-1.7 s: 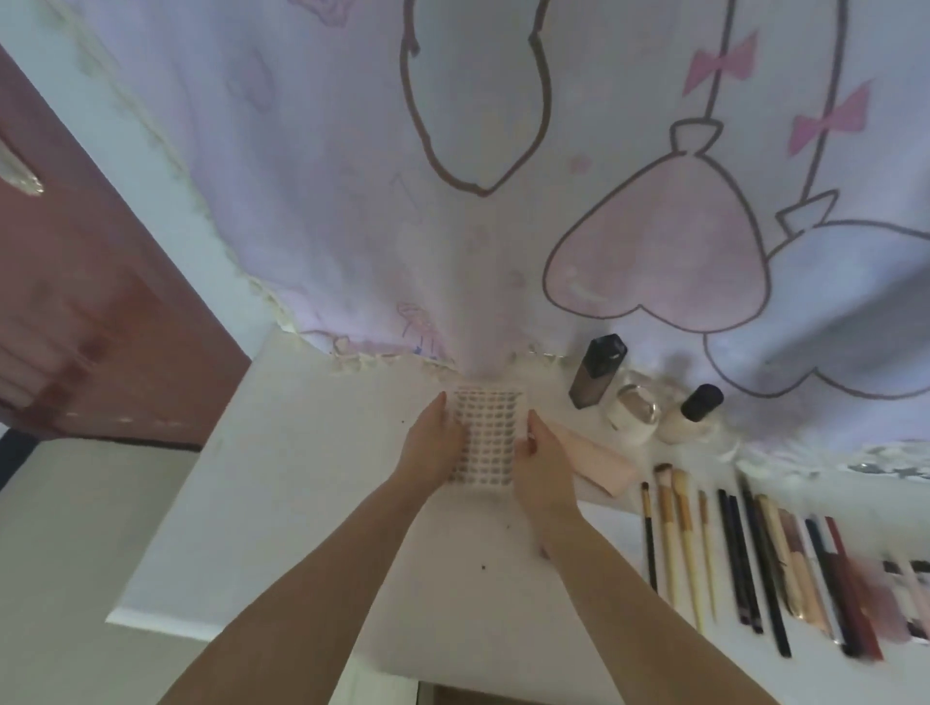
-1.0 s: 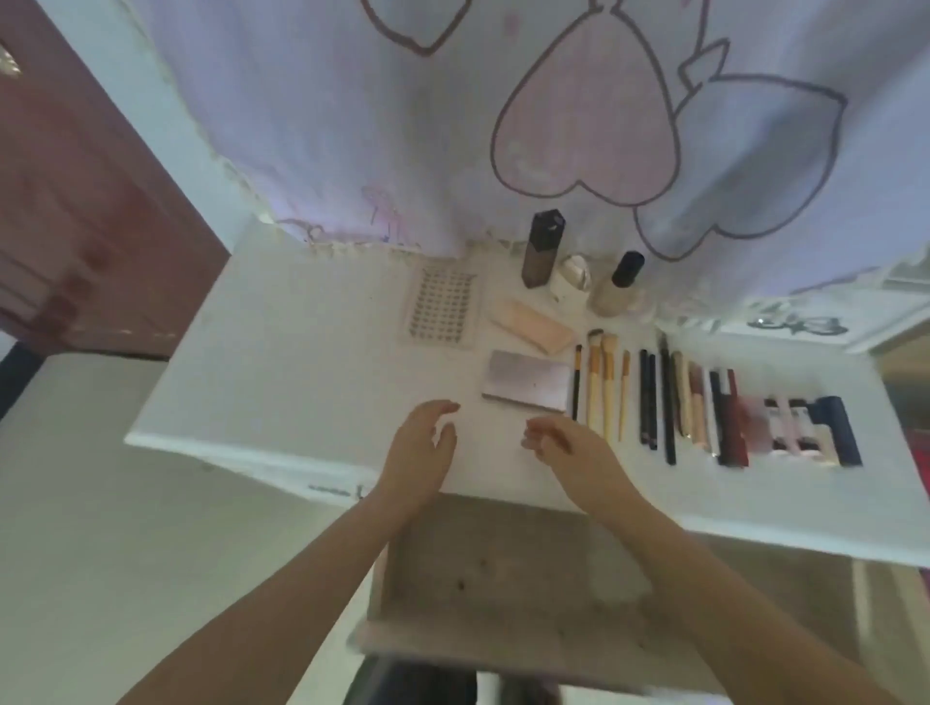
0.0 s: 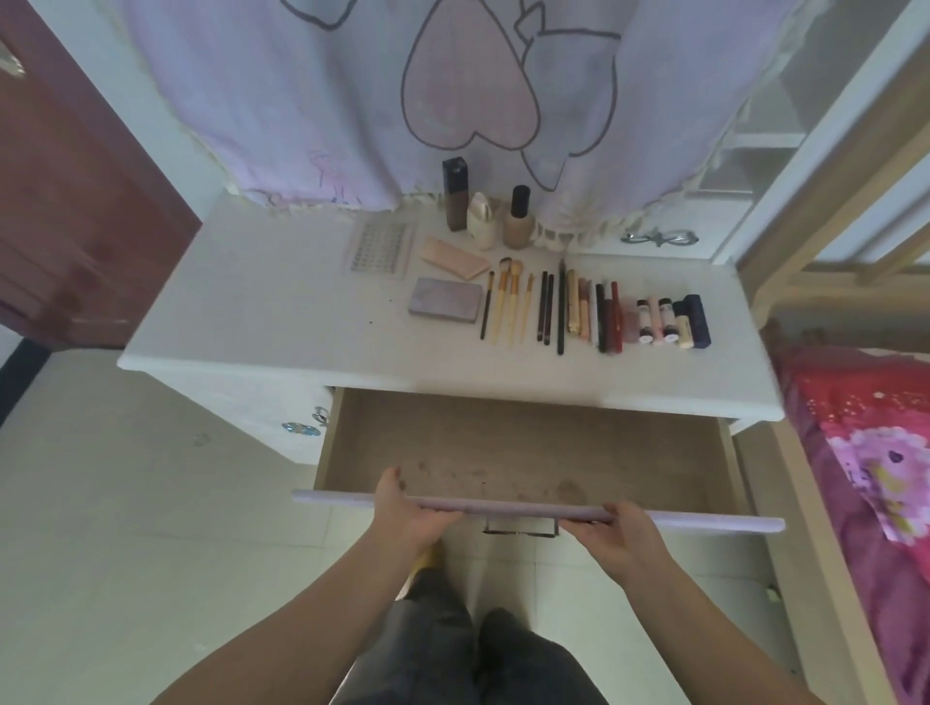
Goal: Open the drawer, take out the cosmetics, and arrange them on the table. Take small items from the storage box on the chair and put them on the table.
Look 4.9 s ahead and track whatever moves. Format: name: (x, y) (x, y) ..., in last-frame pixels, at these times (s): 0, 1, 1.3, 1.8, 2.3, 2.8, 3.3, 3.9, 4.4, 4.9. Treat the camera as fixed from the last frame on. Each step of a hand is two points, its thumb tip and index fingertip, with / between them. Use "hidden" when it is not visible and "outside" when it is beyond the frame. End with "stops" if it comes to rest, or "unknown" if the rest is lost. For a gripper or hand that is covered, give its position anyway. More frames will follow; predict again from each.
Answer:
purple vanity drawer: (526, 487) (522, 417) (528, 423) stops
left hand: (411, 462)/(420, 500) (445, 368)/(447, 404) (523, 291)/(526, 305) (663, 369)/(665, 345) outside outside unknown
right hand: (602, 516)/(588, 517) (588, 408)/(579, 411) (653, 295)/(648, 316) (700, 419)/(741, 417) outside outside unknown

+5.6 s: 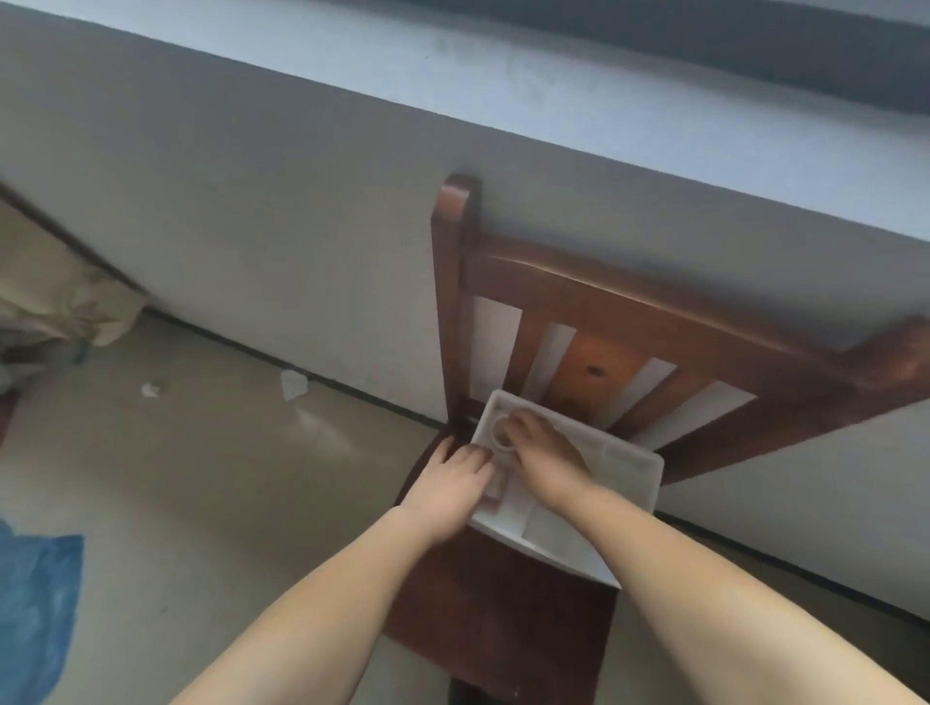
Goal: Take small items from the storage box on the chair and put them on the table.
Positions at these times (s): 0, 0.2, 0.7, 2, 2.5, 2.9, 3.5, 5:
left hand: (473, 505)/(482, 479) (467, 523)/(475, 483) (485, 511)/(474, 475) unknown

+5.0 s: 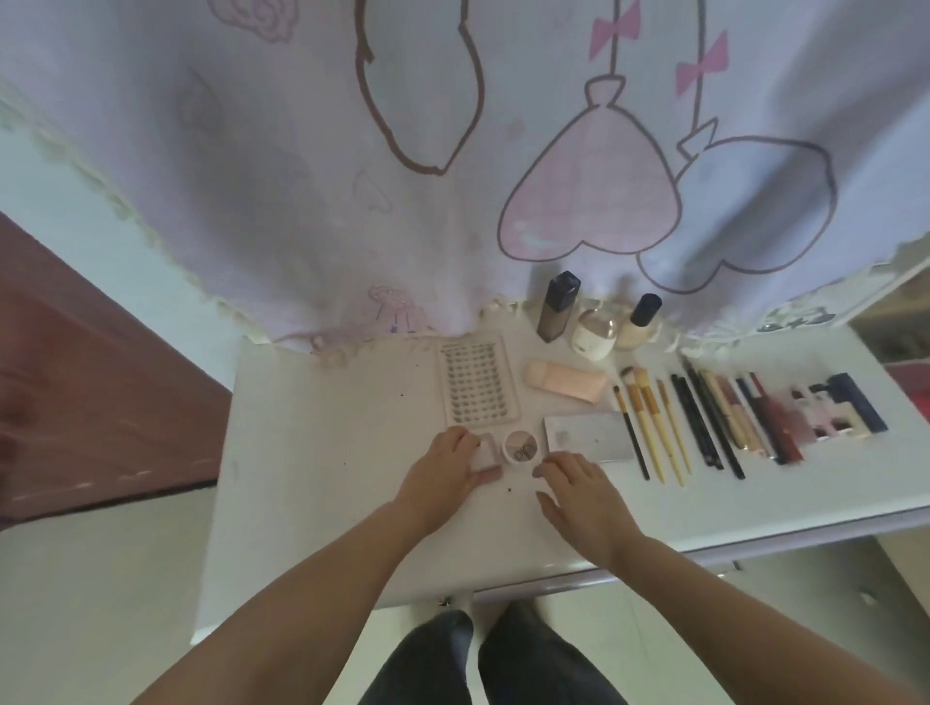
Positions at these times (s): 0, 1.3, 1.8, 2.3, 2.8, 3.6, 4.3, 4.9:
left hand: (498, 466)/(477, 439) (670, 588)/(662, 528) outside unknown
right hand: (542, 508)/(538, 481) (754, 647)/(773, 619) unknown

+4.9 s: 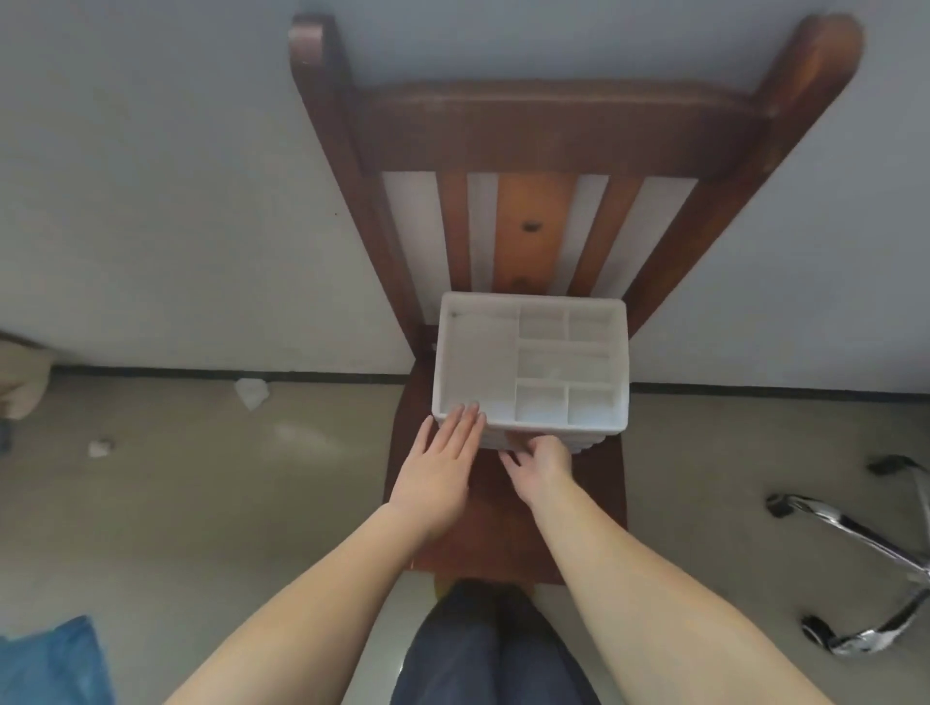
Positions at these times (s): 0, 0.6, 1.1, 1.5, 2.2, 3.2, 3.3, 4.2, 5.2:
pink rounded compact: hidden (486, 458) (485, 455) (499, 485) (481, 518) outside outside hidden hidden
clear square pink eyeshadow case: hidden (549, 469) (541, 487) (544, 480) (559, 528) (332, 582) (291, 678) hidden hidden
clear plastic organizer drawer: (530, 438) (537, 502) (515, 505) (515, 505) (525, 457) hidden hidden hidden hidden
left hand: (456, 463)/(476, 405) (449, 461)/(477, 404) (480, 499)/(485, 458) (493, 504)/(501, 448) (481, 541)/(481, 478) outside/(211, 674) outside unknown
right hand: (527, 452)/(521, 427) (513, 553)/(517, 518) (554, 491)/(547, 469) (542, 501)/(544, 459) (552, 532)/(560, 470) (351, 597)/(315, 569) (311, 696)/(267, 669) unknown

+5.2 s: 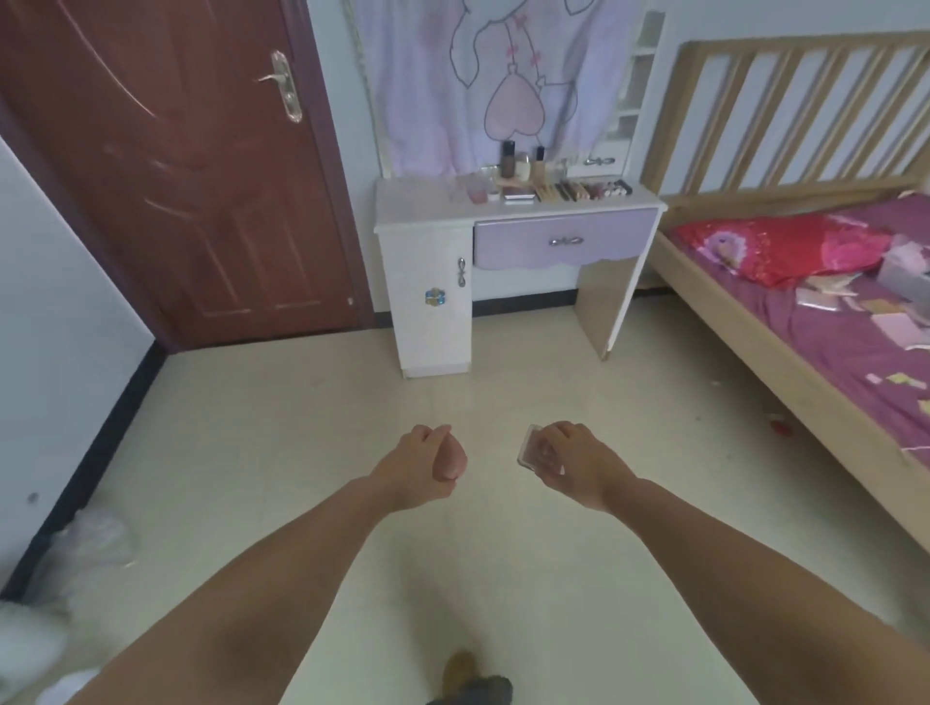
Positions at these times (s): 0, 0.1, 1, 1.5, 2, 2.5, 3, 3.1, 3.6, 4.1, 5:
pink rounded compact: (449, 458) (447, 404) (432, 213) (428, 179) (433, 186) (428, 175) (422, 163) (422, 163) hidden hidden hidden
clear square pink eyeshadow case: (536, 451) (529, 400) (472, 211) (452, 177) (444, 184) (444, 178) (444, 178) (444, 178) hidden hidden hidden
left hand: (455, 479)/(447, 423) (453, 423)/(445, 376) (438, 224)/(426, 208) (427, 189)/(427, 176) (430, 193)/(432, 181) (439, 157)/(439, 155) (499, 170)/(510, 170) (511, 190)/(525, 183) (519, 331)/(551, 329) (488, 582)/(538, 618) unknown
right hand: (538, 467)/(540, 445) (531, 415)/(534, 397) (472, 217)/(474, 213) (451, 182)/(453, 181) (450, 185)/(451, 192) (457, 153)/(465, 162) (510, 184)/(529, 185) (517, 193)/(541, 201) (510, 365)/(538, 384) (433, 631)/(443, 695) unknown

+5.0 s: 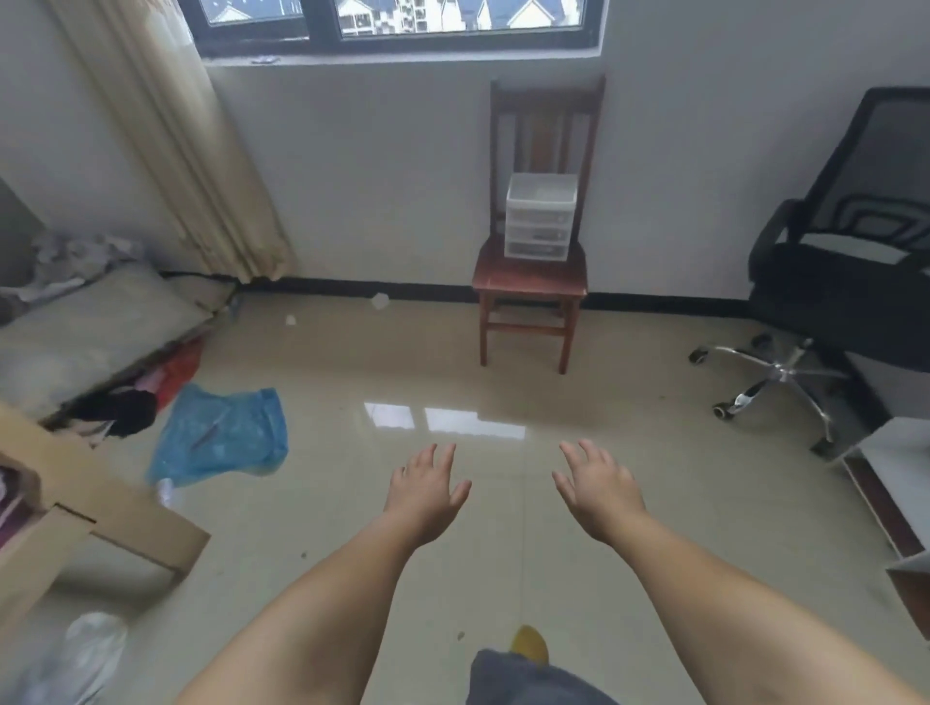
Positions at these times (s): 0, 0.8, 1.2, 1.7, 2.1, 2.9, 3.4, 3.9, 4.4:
clear plastic organizer drawer: (538, 234) (538, 234) (538, 234) (545, 232) (544, 239) (537, 219) (537, 219) (536, 217) (537, 208)
small white square case: hidden hidden hidden hidden (528, 213) (529, 253) (524, 248) (520, 245) (511, 224)
small mauve makeup case: hidden hidden hidden hidden (560, 237) (551, 235) (545, 233) (543, 239) (531, 219)
left hand: (465, 475)/(447, 437) (509, 233)/(501, 219) (523, 203)/(519, 192) (515, 216)/(524, 207) (513, 218)/(524, 203) (516, 258)/(525, 247) (530, 239)/(527, 248) (526, 240)/(521, 236) (514, 220)/(508, 221)
right hand: (556, 469)/(563, 439) (556, 240)/(564, 235) (549, 214)/(553, 215) (537, 233)/(537, 235) (535, 249)/(535, 251) (542, 252)/(542, 241) (541, 229)/(541, 236) (539, 235)/(545, 235) (530, 219)/(530, 217)

